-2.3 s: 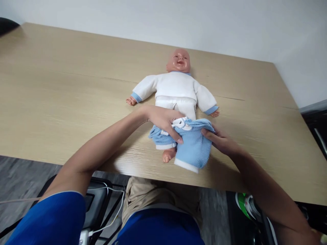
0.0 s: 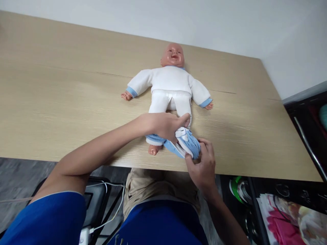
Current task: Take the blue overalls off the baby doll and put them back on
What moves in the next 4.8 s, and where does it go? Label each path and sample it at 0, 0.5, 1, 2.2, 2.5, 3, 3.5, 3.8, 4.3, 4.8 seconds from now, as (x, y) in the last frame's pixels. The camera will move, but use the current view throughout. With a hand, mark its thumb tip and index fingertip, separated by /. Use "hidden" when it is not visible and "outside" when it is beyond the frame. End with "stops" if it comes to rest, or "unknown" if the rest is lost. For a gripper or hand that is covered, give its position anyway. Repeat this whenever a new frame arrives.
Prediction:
blue overalls: (184, 143) (185, 134) (182, 130) (177, 129) (173, 124) (171, 119) (172, 114) (173, 110) stops
left hand: (175, 143)/(185, 126) (182, 141)/(186, 120) (175, 137)/(181, 118) (173, 139)/(175, 124) (163, 121)/(162, 113) (159, 103)/(154, 104) (162, 94)/(155, 97) (166, 83)/(156, 94) (155, 95)/(152, 99) (151, 94)/(151, 98)
right hand: (189, 153)/(191, 148) (192, 138)/(193, 133) (189, 139)/(195, 124) (191, 138)/(194, 128) (192, 109)/(192, 111) (189, 105)/(188, 110) (185, 102)/(191, 103) (188, 92)/(192, 101) (194, 95)/(191, 98) (192, 97)/(188, 102)

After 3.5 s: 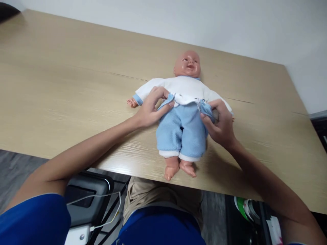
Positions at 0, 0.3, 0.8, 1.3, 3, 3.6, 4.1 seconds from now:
baby doll in white top: (184, 94) (184, 94) (184, 94) (185, 95) (188, 100) (186, 98) (188, 96)
blue overalls: (183, 124) (184, 118) (184, 117) (182, 116) (185, 121) (184, 120) (186, 119)
left hand: (175, 102)/(166, 103) (180, 90)/(167, 100) (167, 101)/(162, 104) (163, 100)/(162, 102) (161, 101)/(161, 101) (170, 94)/(164, 101) unknown
right hand: (200, 112)/(205, 113) (202, 101)/(205, 109) (209, 104)/(204, 106) (207, 107)/(200, 110) (209, 113)/(210, 119) (205, 104)/(205, 110) (211, 102)/(206, 110)

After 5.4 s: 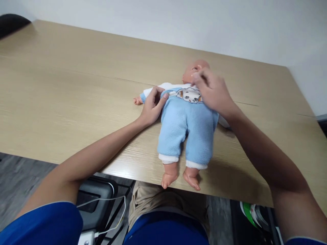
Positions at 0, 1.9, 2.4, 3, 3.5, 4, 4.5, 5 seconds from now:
left hand: (169, 93)/(165, 97) (170, 83)/(164, 88) (177, 85)/(173, 88) (181, 88)/(179, 88) (175, 108)/(173, 100) (171, 109)/(167, 100) (163, 100)/(163, 97) (211, 103)/(214, 98)
right hand: (190, 74)/(192, 85) (181, 83)/(184, 90) (183, 78)/(190, 86) (187, 83)/(193, 89) (195, 91)/(197, 94) (196, 90)/(197, 94) (195, 90)/(198, 96) (227, 129)/(231, 121)

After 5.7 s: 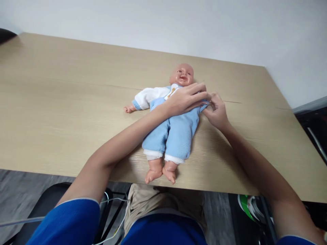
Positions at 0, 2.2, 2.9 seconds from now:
left hand: (206, 102)/(208, 102) (191, 93)/(194, 88) (193, 93)/(192, 86)

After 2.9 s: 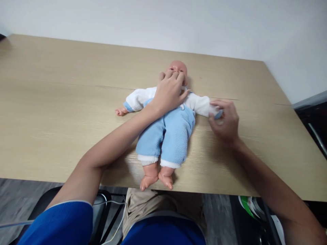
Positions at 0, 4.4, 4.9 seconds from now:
blue overalls: (168, 129) (126, 112) hidden
right hand: (206, 114)/(209, 105) (157, 117)/(162, 117) (172, 118)/(171, 113)

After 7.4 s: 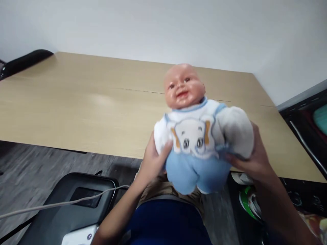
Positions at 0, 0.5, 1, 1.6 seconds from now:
baby doll in white top: (193, 133) (167, 205) (154, 207) (161, 206)
blue overalls: (197, 162) (177, 182) (187, 190) (189, 193)

